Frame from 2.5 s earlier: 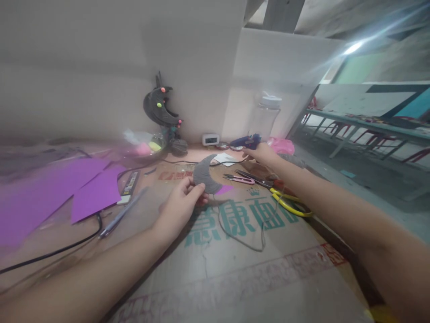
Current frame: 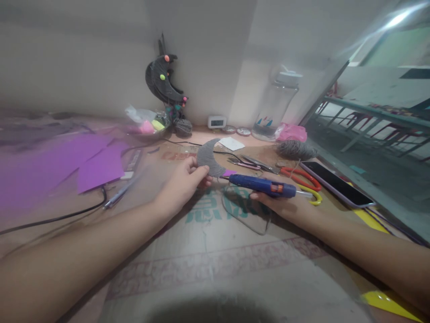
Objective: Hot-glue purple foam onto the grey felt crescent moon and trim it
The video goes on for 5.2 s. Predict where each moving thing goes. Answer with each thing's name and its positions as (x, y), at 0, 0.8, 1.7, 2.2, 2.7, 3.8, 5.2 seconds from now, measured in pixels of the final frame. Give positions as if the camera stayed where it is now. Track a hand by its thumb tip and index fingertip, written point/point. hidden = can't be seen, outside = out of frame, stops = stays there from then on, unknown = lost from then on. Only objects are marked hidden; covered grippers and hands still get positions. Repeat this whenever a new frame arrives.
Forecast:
grey crescent moon with purple tip: (206, 158) (206, 159) (207, 159) (209, 158) (209, 158) (212, 161) (219, 168)
blue hot glue gun: (263, 187) (264, 184) (266, 180) (282, 140) (250, 129) stops
left hand: (210, 168)/(205, 171) (209, 167)/(205, 170) (210, 168)/(205, 171) (212, 166)/(207, 169) (213, 167)/(207, 170) (215, 170)/(206, 157) (227, 187)/(222, 182)
right hand: (249, 194)/(260, 195) (250, 191)/(263, 192) (254, 186)/(263, 188) (272, 145)/(268, 155) (243, 135)/(245, 138) (225, 196)/(223, 207) (244, 182)/(240, 189)

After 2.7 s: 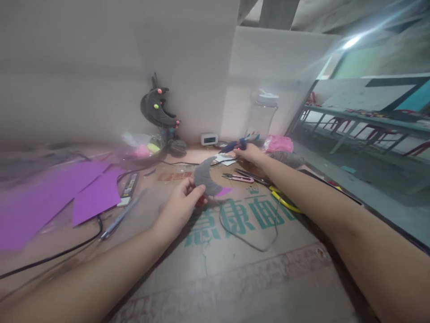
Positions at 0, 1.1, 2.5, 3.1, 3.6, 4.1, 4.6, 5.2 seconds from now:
grey crescent moon with purple tip: (204, 177) (207, 179) (213, 186) (210, 180) (214, 183) (217, 187) (213, 185) (217, 179)
left hand: (208, 185)/(203, 189) (209, 188)/(201, 175) (223, 205)/(218, 200) (219, 200)/(211, 194) (222, 204)/(214, 198) (225, 206)/(219, 199) (204, 184)/(213, 197) (204, 181)/(210, 187)
right hand: (235, 150)/(237, 152) (221, 214)/(221, 225) (238, 198)/(235, 205) (237, 195)/(233, 196) (235, 193)/(235, 200) (236, 193)/(236, 198) (242, 183)/(241, 185) (232, 199)/(233, 205)

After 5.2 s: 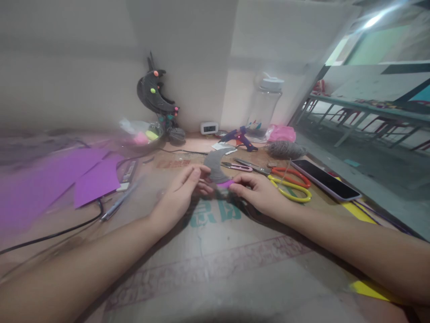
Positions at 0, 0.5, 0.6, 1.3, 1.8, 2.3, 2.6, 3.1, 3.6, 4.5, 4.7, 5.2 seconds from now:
grey crescent moon with purple tip: (214, 166) (220, 167) (221, 167) (215, 170) (206, 169) (212, 173) (214, 176) (216, 175) (211, 172) (219, 179) (224, 186) (223, 196)
left hand: (201, 167)/(207, 174) (209, 175)/(202, 175) (209, 176)/(201, 174) (211, 190)/(217, 184) (212, 176)/(213, 185) (215, 179)/(216, 190) (216, 182)/(218, 193) (218, 184)/(215, 189) (211, 177)/(205, 188) (218, 185)/(213, 193) (222, 192)/(215, 199) (219, 189)/(221, 201)
right hand: (229, 186)/(230, 192) (234, 183)/(232, 186) (234, 183)/(231, 186) (232, 192)/(232, 196) (236, 179)/(237, 180) (225, 196)/(225, 194) (222, 198)/(225, 196) (226, 193)/(228, 198) (238, 169)/(241, 176) (241, 179)/(234, 183) (231, 182)/(236, 193) (226, 189)/(236, 205)

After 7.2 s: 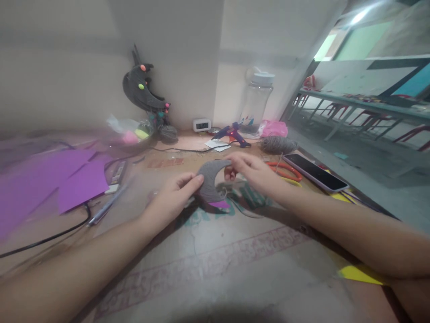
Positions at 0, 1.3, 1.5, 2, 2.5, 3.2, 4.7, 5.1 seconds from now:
grey crescent moon with purple tip: (208, 181) (210, 173) (211, 174) (215, 177) (216, 180) stops
small pink thread snips: hidden (237, 159) (227, 182) (224, 181) (226, 180) (223, 181) (235, 177) (235, 170)
left hand: (206, 178)/(207, 189) (207, 179)/(208, 185) (208, 180)/(209, 185) (211, 183)/(214, 189) (212, 185)/(214, 191) (212, 186)/(215, 190) (210, 183)/(214, 188) (216, 192)/(212, 200)
right hand: (227, 158)/(225, 170) (241, 162)/(239, 153) (225, 186)/(223, 179) (225, 185)/(226, 179) (225, 183)/(225, 181) (225, 184)/(222, 176) (222, 182)/(230, 187) (220, 177)/(230, 186)

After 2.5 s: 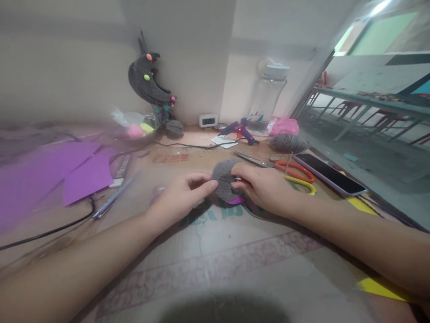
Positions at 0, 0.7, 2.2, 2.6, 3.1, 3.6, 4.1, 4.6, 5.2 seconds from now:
small pink thread snips: (235, 179) (232, 180) (245, 175) (247, 169) (242, 192) (232, 184) (232, 184) (234, 184) (245, 180)
left hand: (220, 183)/(221, 190) (220, 184)/(222, 189) (218, 181)/(222, 186) (224, 191)/(219, 199) (217, 185)/(211, 196) (222, 188)/(219, 199) stops
right hand: (233, 182)/(233, 179) (233, 183)/(229, 175) (230, 180)/(238, 186) (229, 175)/(239, 185) (239, 200)/(232, 188) (234, 187)/(226, 179) (234, 187)/(225, 179) (234, 186)/(225, 181) (229, 181)/(245, 190)

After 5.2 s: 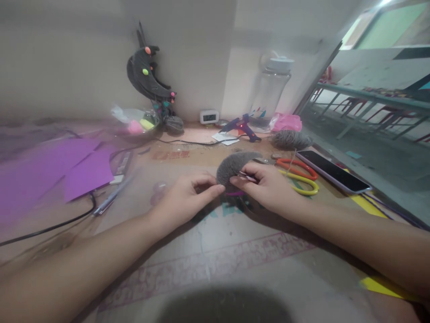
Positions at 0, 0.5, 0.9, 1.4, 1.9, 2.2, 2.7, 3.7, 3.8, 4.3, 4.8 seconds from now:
grey crescent moon with purple tip: (228, 171) (228, 175) (218, 171) (214, 168) (214, 168) (214, 168) (214, 168) (214, 168) (215, 168) (217, 171) (217, 171)
small pink thread snips: (247, 177) (243, 176) (241, 167) (238, 183) (237, 187) stops
left hand: (225, 186)/(221, 197) (214, 173)/(217, 185) (219, 183)/(212, 193) (217, 177)/(210, 188) (217, 178)/(210, 190) (218, 177)/(210, 190) (217, 178)/(211, 191) (218, 178)/(211, 190) (219, 178)/(212, 191) (220, 180)/(213, 194) (221, 181)/(213, 194)
right hand: (231, 178)/(247, 187) (232, 180)/(242, 190) (234, 175)/(234, 172) (241, 184)/(236, 181) (238, 186)/(238, 183) (238, 185)/(238, 182) (237, 185)/(237, 183) (237, 186)/(237, 185) stops

